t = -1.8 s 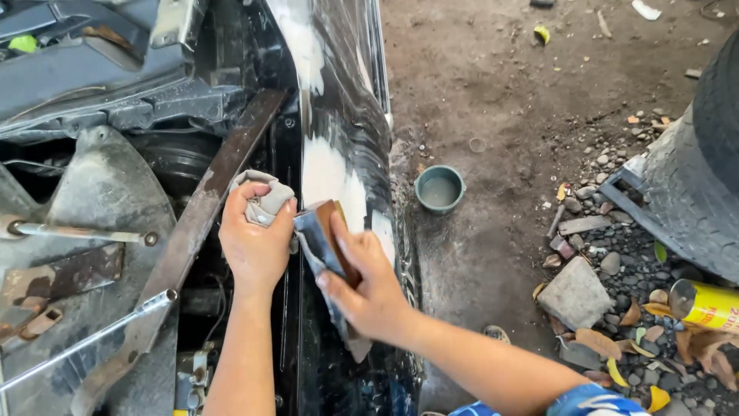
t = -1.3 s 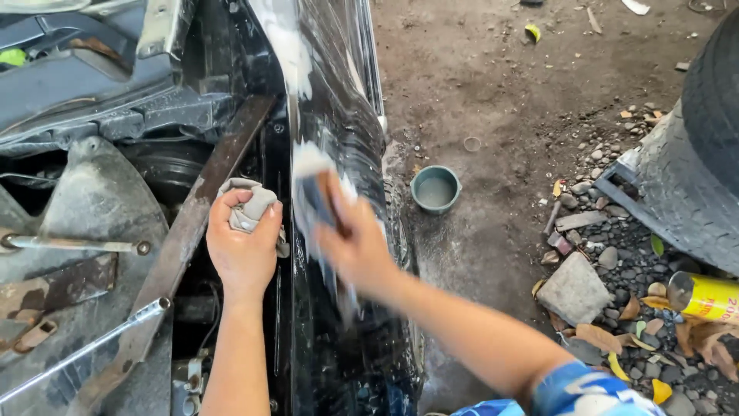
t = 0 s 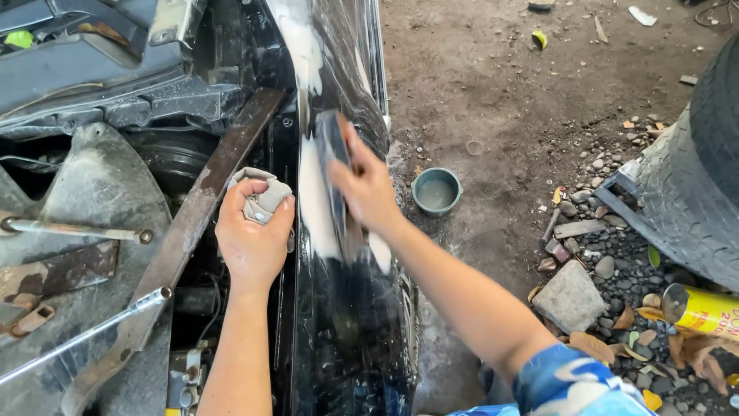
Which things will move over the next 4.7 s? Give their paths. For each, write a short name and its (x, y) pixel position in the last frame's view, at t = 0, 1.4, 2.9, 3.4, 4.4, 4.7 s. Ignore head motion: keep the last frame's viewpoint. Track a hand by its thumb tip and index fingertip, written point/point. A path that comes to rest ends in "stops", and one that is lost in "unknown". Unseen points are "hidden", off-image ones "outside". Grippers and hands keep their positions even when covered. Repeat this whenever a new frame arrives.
sanding block wrapped in dark sandpaper: (339, 183) (345, 228) (354, 184) (340, 161) (317, 276) (359, 191)
crumpled grey rag: (262, 196) (267, 198) (268, 181) (259, 171) (280, 173) (282, 182)
left hand: (290, 201)/(269, 191) (293, 200)/(270, 190) (293, 187)/(271, 176) (284, 176)/(261, 164) (301, 191)/(282, 172) (304, 195)/(285, 176)
right hand: (329, 165)/(344, 126) (330, 215)/(347, 173) (339, 174)/(358, 134) (328, 159)/(341, 114) (309, 264)/(337, 221) (342, 186)/(374, 146)

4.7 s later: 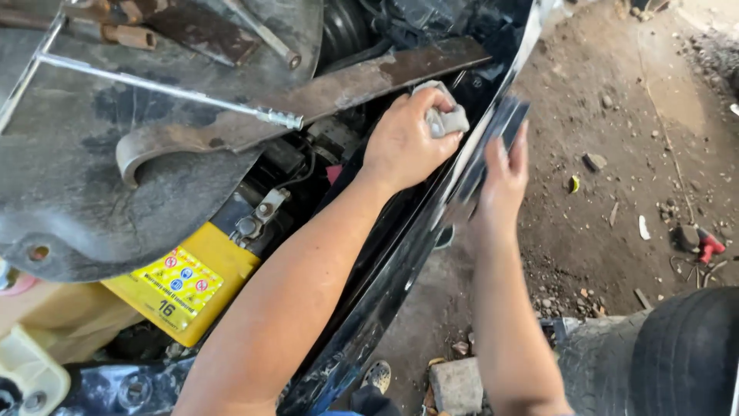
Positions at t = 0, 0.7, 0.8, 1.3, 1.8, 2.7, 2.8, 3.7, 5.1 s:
sanding block wrapped in dark sandpaper: (490, 155) (481, 181) (506, 143) (499, 129) (505, 182) (534, 190) (513, 297) (506, 264) (502, 175)
crumpled grey rag: (441, 113) (449, 112) (452, 111) (447, 107) (460, 124) (541, 149) (582, 170) (597, 62) (464, 152)
left hand: (462, 135)/(450, 109) (463, 137)/(454, 108) (466, 137)/(456, 108) (463, 130)/(452, 104) (479, 135)/(465, 110) (560, 165)/(537, 140) (590, 186)/(587, 152) (600, 88)/(592, 52) (478, 163)/(458, 132)
right hand: (494, 142)/(517, 118) (481, 171)/(519, 139) (504, 138)/(533, 115) (505, 122)/(533, 95) (503, 172)/(533, 125) (544, 172)/(562, 132) (513, 274)/(539, 219) (509, 238)/(527, 186) (517, 156)/(534, 123)

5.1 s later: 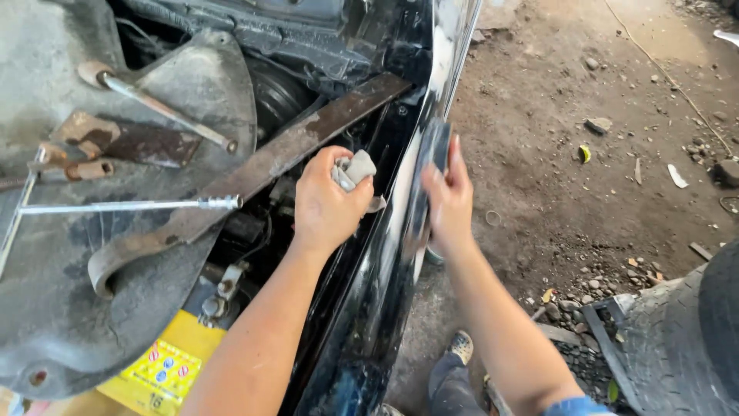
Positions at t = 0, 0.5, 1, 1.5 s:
sanding block wrapped in dark sandpaper: (427, 185) (423, 180) (405, 231) (401, 270)
crumpled grey rag: (354, 172) (346, 178) (336, 188) (337, 188)
left hand: (366, 178)/(348, 159) (364, 185)/(344, 164) (352, 191)/(332, 171) (351, 193)/(333, 170)
right hand: (425, 167)/(454, 138) (432, 156)/(439, 142) (411, 203)/(419, 178) (391, 268)/(419, 217)

